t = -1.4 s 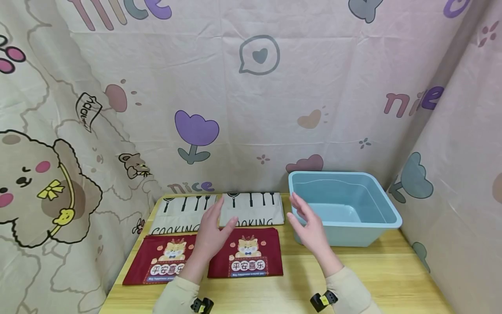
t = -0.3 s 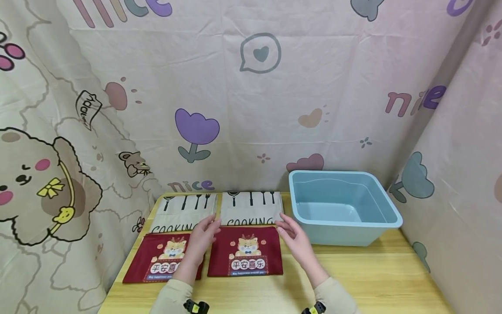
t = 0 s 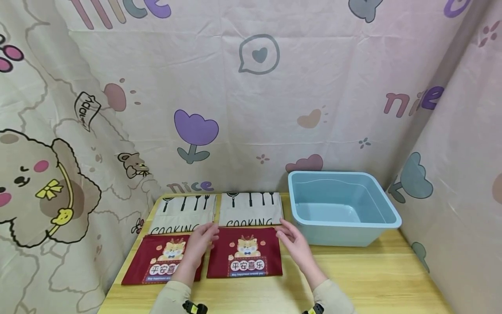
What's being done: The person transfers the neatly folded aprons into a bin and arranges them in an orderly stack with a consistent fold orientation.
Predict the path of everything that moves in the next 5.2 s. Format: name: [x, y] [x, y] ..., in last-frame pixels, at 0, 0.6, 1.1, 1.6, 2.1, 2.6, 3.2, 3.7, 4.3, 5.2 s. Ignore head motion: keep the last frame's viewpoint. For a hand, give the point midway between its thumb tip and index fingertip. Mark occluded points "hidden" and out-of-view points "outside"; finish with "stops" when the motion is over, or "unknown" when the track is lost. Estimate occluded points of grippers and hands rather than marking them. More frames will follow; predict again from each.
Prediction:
left hand: [209, 226] [206, 234] [203, 238] [204, 241] [205, 244] [207, 242] [207, 242] [207, 243] [206, 244] [203, 241]
right hand: [275, 228] [276, 234] [277, 240] [278, 242] [277, 244] [277, 243] [277, 244] [276, 246] [274, 246] [272, 243]

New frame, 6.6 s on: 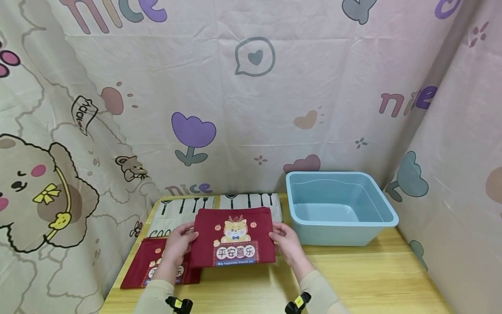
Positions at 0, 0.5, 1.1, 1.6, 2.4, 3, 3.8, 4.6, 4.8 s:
folded red apron with cartoon animal print: [234, 236] [231, 232] [230, 227] [233, 224] [247, 220] [263, 215] [283, 214] [299, 212] [303, 211]
left hand: [189, 230] [184, 226] [183, 220] [184, 218] [199, 213] [216, 206] [236, 204] [254, 202] [257, 201]
right hand: [265, 231] [263, 225] [264, 221] [267, 216] [283, 213] [299, 208] [320, 207] [336, 204] [339, 204]

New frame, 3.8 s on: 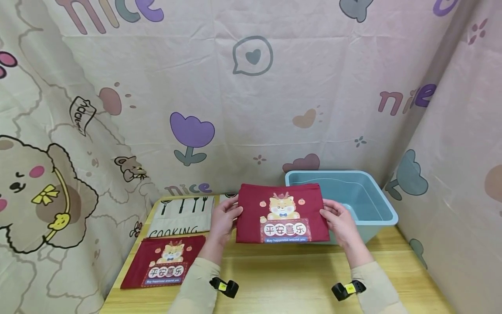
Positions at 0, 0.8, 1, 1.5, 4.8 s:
folded red apron with cartoon animal print: [282, 213] [297, 211] [301, 210] [312, 207] [338, 193]
left hand: [235, 204] [253, 201] [256, 201] [267, 197] [297, 184]
right hand: [319, 206] [335, 203] [338, 203] [348, 199] unknown

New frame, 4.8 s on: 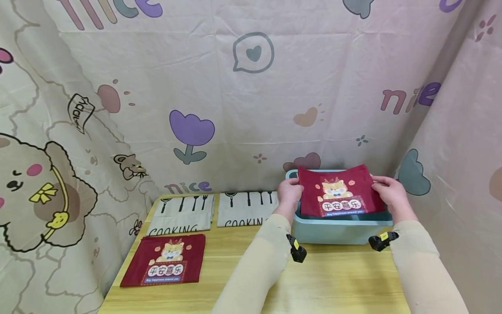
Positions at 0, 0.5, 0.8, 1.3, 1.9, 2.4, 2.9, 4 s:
folded red apron with cartoon animal print: [339, 193] [323, 212] stops
left hand: [298, 183] [302, 183] [305, 183] [305, 185] [302, 188] [295, 191] [284, 196] [239, 199]

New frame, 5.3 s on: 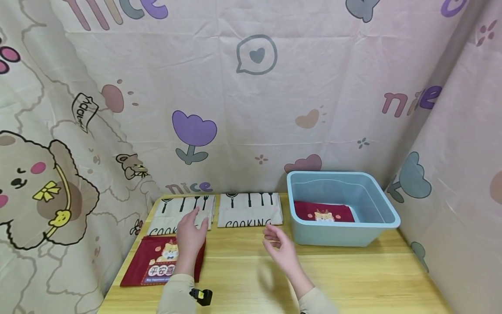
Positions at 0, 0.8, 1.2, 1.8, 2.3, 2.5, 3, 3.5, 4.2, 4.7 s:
folded red apron with cartoon animal print: [164, 259] [164, 259] [164, 259] [164, 259] [164, 259] [164, 259] [166, 259] [167, 259] [172, 259] [187, 258]
left hand: [195, 215] [173, 229] [162, 235] [142, 244] [130, 253] [128, 256] [125, 263] [131, 263] [135, 264] [151, 261]
right hand: [259, 236] [248, 247] [244, 250] [237, 253] [231, 256] [229, 257] [226, 260] [225, 259] [224, 257] [233, 251]

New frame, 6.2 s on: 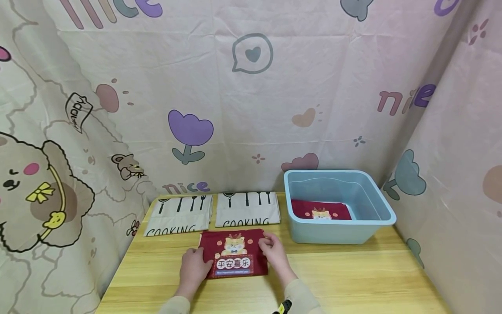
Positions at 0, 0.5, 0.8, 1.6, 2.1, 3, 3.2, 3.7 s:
left hand: [199, 258] [203, 254] [196, 247] [190, 247] [193, 249] stops
right hand: [257, 240] [262, 240] [264, 240] [268, 243] [266, 244] stops

